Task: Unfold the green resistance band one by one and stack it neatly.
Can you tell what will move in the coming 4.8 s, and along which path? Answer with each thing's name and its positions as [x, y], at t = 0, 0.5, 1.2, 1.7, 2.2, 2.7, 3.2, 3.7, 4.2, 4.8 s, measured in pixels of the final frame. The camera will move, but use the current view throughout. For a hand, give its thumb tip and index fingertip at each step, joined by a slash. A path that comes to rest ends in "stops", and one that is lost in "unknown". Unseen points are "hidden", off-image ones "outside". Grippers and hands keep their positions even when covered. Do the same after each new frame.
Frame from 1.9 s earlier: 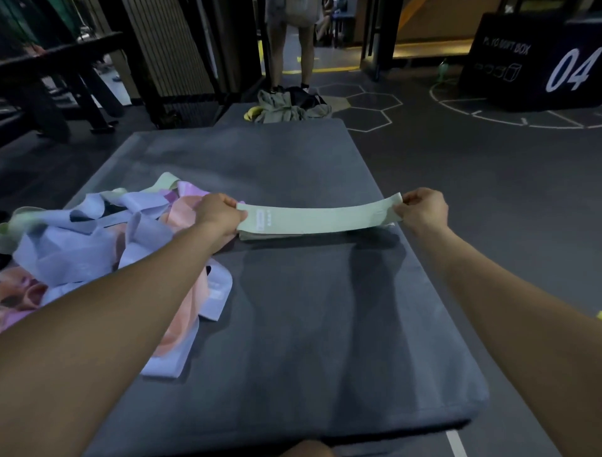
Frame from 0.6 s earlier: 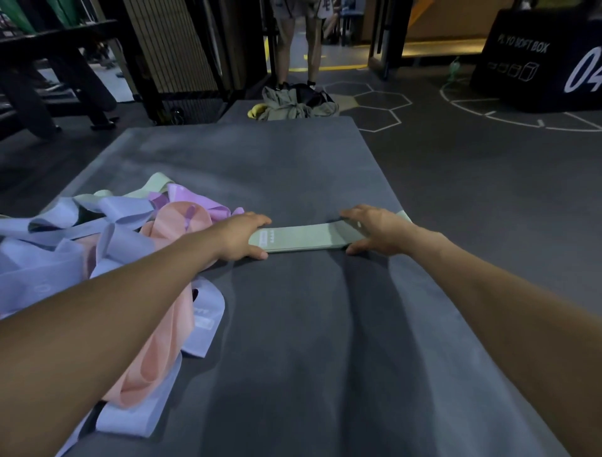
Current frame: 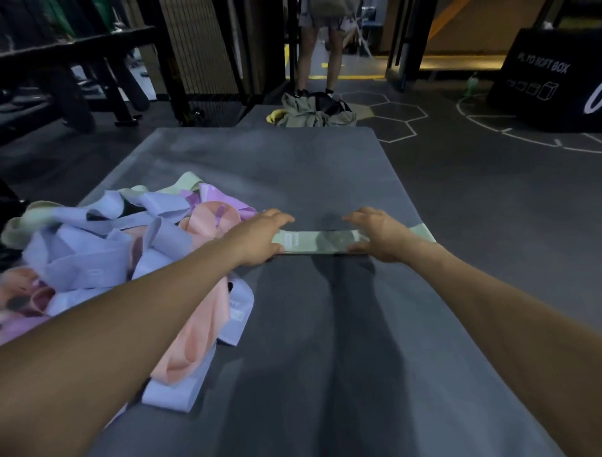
green resistance band: [26, 222] [26, 222] [75, 215] [26, 196] [5, 169] [110, 197] [195, 241] [276, 275] [288, 265] [320, 336]
bunch of lavender-blue resistance bands: [99, 245] [99, 245] [87, 273] [57, 278] stops
left hand: [284, 245]/[292, 215] [103, 202]/[112, 188] [50, 218]/[57, 221] outside outside [120, 192]/[111, 167] [202, 240]/[200, 231] [229, 264]/[224, 266] [222, 237]/[214, 234] [316, 298]/[306, 310]
right hand: [345, 246]/[341, 213] [183, 221]/[183, 198] [112, 220]/[108, 215] [80, 183]/[94, 175] [30, 152]/[59, 129] [139, 88]/[118, 88] [276, 194]/[279, 201] [353, 285]/[356, 272] [367, 271]/[373, 273] [366, 273]/[368, 269]

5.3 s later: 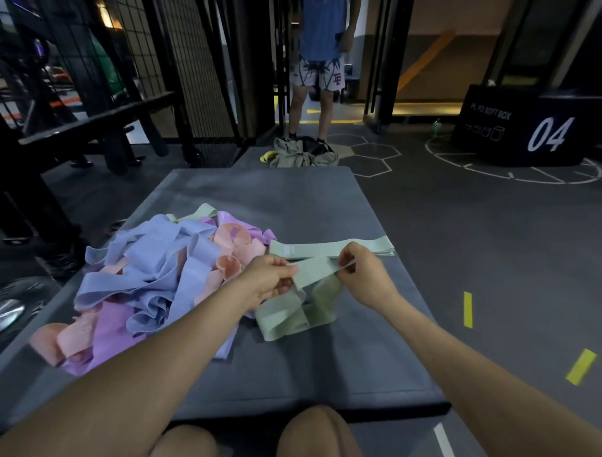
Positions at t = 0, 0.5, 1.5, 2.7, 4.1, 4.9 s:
green resistance band: [303, 297] [288, 285] [344, 274] [331, 246] [333, 249] [295, 249]
left hand: [299, 268]/[292, 265] [296, 219]/[292, 220] [300, 286]/[284, 286] [277, 238]/[277, 234] [317, 259]/[317, 238] [215, 222]/[216, 209]
right hand: [343, 270]/[341, 264] [298, 236]/[307, 242] [416, 260]/[411, 250] [394, 241]/[394, 238] [353, 258]/[348, 235] [257, 229]/[258, 216]

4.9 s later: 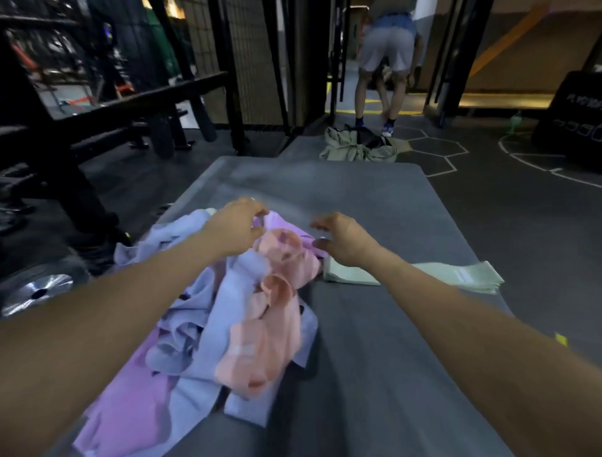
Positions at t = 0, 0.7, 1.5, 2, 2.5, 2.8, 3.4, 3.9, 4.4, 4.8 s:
green resistance band: [239, 212] [234, 212] [205, 169] [282, 209] [307, 390] [306, 302] [326, 321] [350, 359] [351, 332] [373, 332]
left hand: [262, 227]/[264, 210] [219, 210]/[208, 198] [213, 146]/[206, 141] [212, 108]/[214, 112] [256, 265]/[260, 259] [227, 265]/[228, 275] [233, 289]/[219, 299] [278, 277]/[285, 275] [344, 266]/[343, 288] [386, 273]/[366, 286]
right hand: [313, 241]/[314, 223] [241, 217]/[241, 205] [226, 178]/[238, 154] [273, 159]/[272, 171] [379, 270]/[363, 263] [423, 286]/[421, 281] [431, 308]/[422, 305] [401, 324]/[405, 344] [379, 262]/[389, 278] [393, 266]/[414, 285]

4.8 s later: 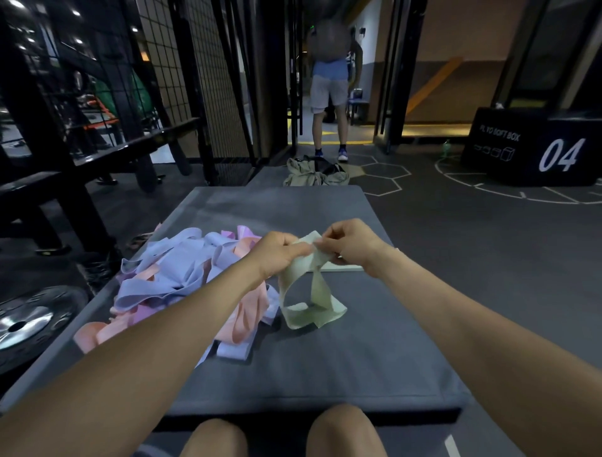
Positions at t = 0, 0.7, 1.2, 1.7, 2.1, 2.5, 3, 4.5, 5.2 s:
green resistance band: [310, 285] [360, 249] [353, 247] [349, 251] [348, 251] [342, 251] [336, 252] [237, 273] [237, 273]
bunch of lavender-blue resistance bands: [174, 269] [174, 269] [174, 269] [174, 269] [174, 269] [174, 269] [174, 269] [169, 283] [168, 289]
left hand: [313, 246]/[302, 254] [326, 292]/[314, 288] [287, 249]/[282, 247] [295, 255]/[290, 252] [293, 257]/[290, 253] [299, 275]/[294, 249] [296, 275]/[296, 257] [142, 297]/[137, 280] [161, 311]/[172, 282]
right hand: [314, 241]/[324, 248] [417, 198]/[414, 204] [419, 238]/[417, 240] [400, 242]/[402, 245] [399, 247]/[401, 250] [343, 275]/[343, 249] [339, 274]/[339, 253] [192, 283]/[192, 260] [188, 300]/[164, 292]

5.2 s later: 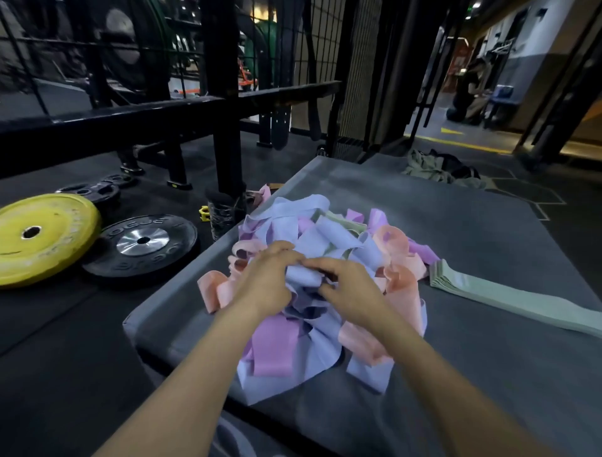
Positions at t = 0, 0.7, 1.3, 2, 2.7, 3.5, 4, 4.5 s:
green resistance band: [345, 222] [349, 224] [346, 224] [374, 197] [502, 202] [484, 357] [520, 348] [531, 354]
bunch of lavender-blue resistance bands: [309, 264] [316, 269] [318, 269] [360, 306] stops
left hand: [287, 285]/[305, 254] [307, 252]/[302, 238] [311, 249]/[309, 227] [371, 209]/[356, 189] [523, 129]/[523, 113] [443, 305]/[449, 313] [471, 310]/[490, 318] [437, 341]/[461, 317]
right hand: [323, 284]/[299, 264] [362, 240]/[370, 236] [355, 256]/[351, 251] [390, 169]/[384, 163] [582, 102]/outside [485, 317]/[479, 329] [576, 292]/[574, 301] outside

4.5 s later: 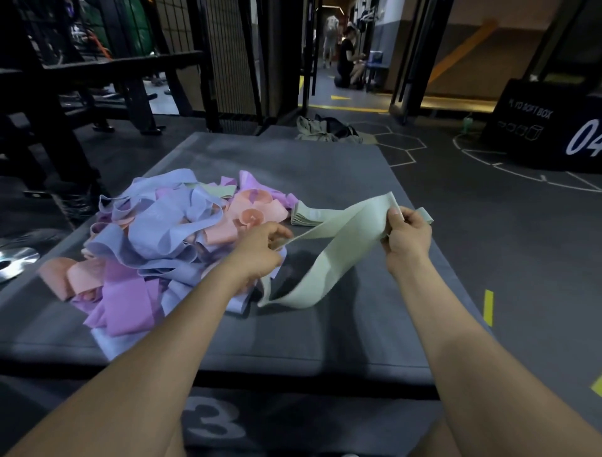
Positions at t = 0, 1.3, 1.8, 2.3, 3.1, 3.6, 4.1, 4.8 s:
green resistance band: [337, 247] [364, 248] [365, 290] [368, 292] [365, 206] [365, 216] [358, 217] [346, 214]
left hand: [279, 260]/[292, 236] [276, 245]/[285, 244] [288, 268]/[290, 264] [274, 268]/[270, 265] [302, 187]/[300, 181] [304, 206]/[300, 197] [314, 223]/[311, 196] [304, 202]/[301, 185]
right hand: [391, 211]/[389, 210] [445, 243]/[428, 243] [442, 293]/[450, 275] [453, 298]/[448, 295] [438, 203]/[431, 197] [433, 214]/[428, 209] [377, 234]/[382, 203] [352, 216]/[355, 195]

